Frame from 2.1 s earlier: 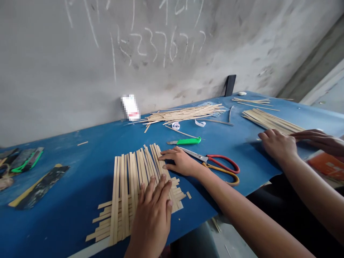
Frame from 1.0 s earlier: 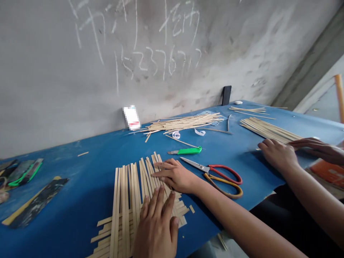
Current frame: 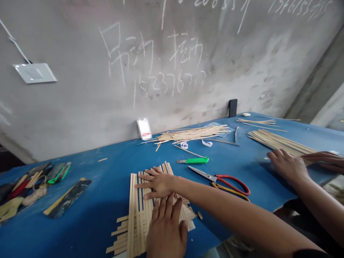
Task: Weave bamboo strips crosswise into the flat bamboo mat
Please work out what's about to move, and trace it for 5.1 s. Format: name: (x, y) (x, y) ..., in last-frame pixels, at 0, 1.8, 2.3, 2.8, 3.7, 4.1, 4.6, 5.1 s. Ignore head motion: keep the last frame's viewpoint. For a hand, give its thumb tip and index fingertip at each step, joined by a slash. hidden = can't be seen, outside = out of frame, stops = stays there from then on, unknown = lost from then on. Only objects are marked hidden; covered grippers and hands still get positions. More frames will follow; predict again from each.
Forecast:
thin flat bamboo strip: hidden (182, 143) (188, 114) (183, 176) (177, 183) (176, 182) (192, 179) (143, 183)
right hand: (144, 198)/(137, 191) (182, 141)/(183, 138) (192, 100)/(191, 96) (174, 158)/(176, 154) (170, 162)/(168, 156) (169, 163)/(170, 161) (173, 154)/(172, 148) (161, 184)/(156, 181)

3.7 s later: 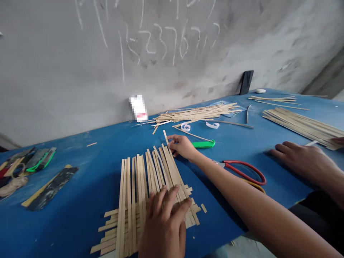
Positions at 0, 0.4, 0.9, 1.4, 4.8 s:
thin flat bamboo strip: (175, 171) (174, 169) (194, 168) (128, 176) hidden
left hand: (173, 216)/(191, 199) (175, 214)/(190, 198) (82, 227)/(91, 211) (110, 181)/(112, 179) unknown
right hand: (167, 147)/(165, 140) (166, 148)/(167, 146) (170, 137)/(169, 130) (153, 177)/(147, 173) (182, 102)/(180, 102)

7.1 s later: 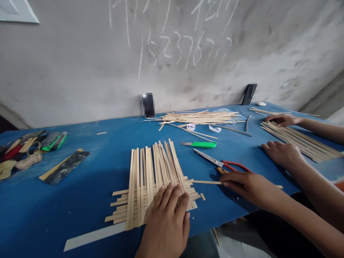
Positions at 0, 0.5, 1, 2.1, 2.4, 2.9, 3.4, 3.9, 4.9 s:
thin flat bamboo strip: (234, 183) (216, 174) (204, 173) (175, 178) (173, 177) (168, 182) (166, 181) (163, 183) (156, 188)
left hand: (189, 211)/(190, 194) (142, 201)/(142, 182) (141, 210)/(139, 186) (139, 210)/(139, 189) (139, 210)/(139, 188) (139, 210)/(137, 188) (138, 211)/(137, 188) (140, 212)/(142, 192) (131, 215)/(134, 193)
right hand: (223, 183)/(218, 184) (221, 173)/(216, 177) (211, 170)/(209, 173) (192, 172)/(195, 176) (189, 171)/(193, 176) (191, 174)/(193, 179) (189, 171)/(192, 177) (187, 174)/(191, 179) (185, 176)/(185, 179)

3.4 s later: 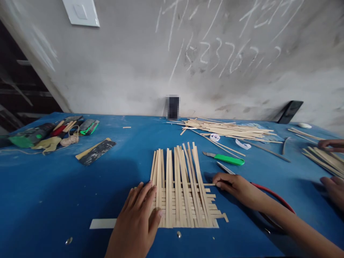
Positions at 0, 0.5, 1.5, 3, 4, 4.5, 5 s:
thin flat bamboo strip: (185, 186) (183, 187) (175, 190) (188, 187) (202, 185) stops
left hand: (158, 209)/(160, 185) (159, 210)/(163, 191) (153, 210)/(158, 190) (150, 164)/(152, 152) (150, 214)/(154, 192) (151, 209)/(154, 193) (151, 209)/(155, 190)
right hand: (214, 182)/(216, 189) (212, 184)/(214, 191) (208, 186)/(206, 189) (219, 185)/(214, 184) (211, 203)/(206, 189) (212, 203)/(205, 193) (215, 205)/(207, 197)

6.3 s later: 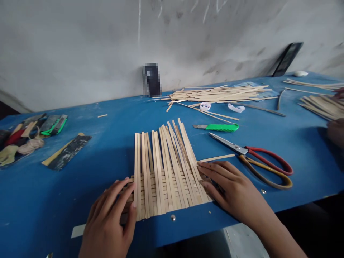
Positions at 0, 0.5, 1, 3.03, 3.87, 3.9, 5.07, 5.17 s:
thin flat bamboo strip: (192, 163) (192, 163) (195, 163) (279, 116) (180, 115) stops
thin flat bamboo strip: hidden hidden hidden hidden (172, 94) (170, 94) (154, 133) (149, 141)
left hand: (132, 203)/(135, 183) (135, 203)/(136, 183) (120, 180)/(123, 179) (117, 162)/(124, 161) (114, 162)/(124, 159) (114, 162)/(124, 158) (121, 159)/(119, 173) (113, 154)/(113, 165)
right hand: (204, 182)/(197, 169) (206, 180)/(199, 170) (213, 161)/(204, 158) (275, 110)/(268, 111) (168, 98)/(169, 100) (167, 94)/(168, 96) (170, 129)/(168, 131) (167, 138)/(167, 136)

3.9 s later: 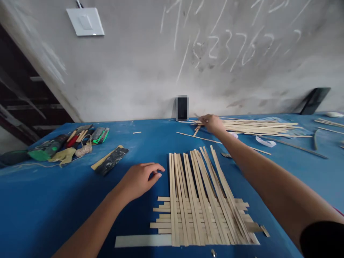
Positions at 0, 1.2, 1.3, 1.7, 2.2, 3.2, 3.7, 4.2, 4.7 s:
thin flat bamboo strip: (203, 120) (207, 155) (201, 161) (197, 171) (203, 185) (281, 203) (290, 201) (298, 208) (289, 203)
left hand: (158, 173)/(164, 172) (181, 172)/(178, 184) (174, 167)/(173, 176) (191, 176)/(182, 170) (194, 185)/(179, 190) (167, 160)/(170, 154) (167, 160)/(169, 155) (167, 161)/(169, 156) (172, 170)/(173, 173)
right hand: (201, 119)/(200, 120) (220, 153)/(212, 154) (216, 160)/(210, 159) (206, 172)/(206, 171) (210, 184)/(221, 190) (296, 208)/(288, 209) (313, 210)/(298, 201) (294, 205)/(281, 203) (282, 198)/(271, 199)

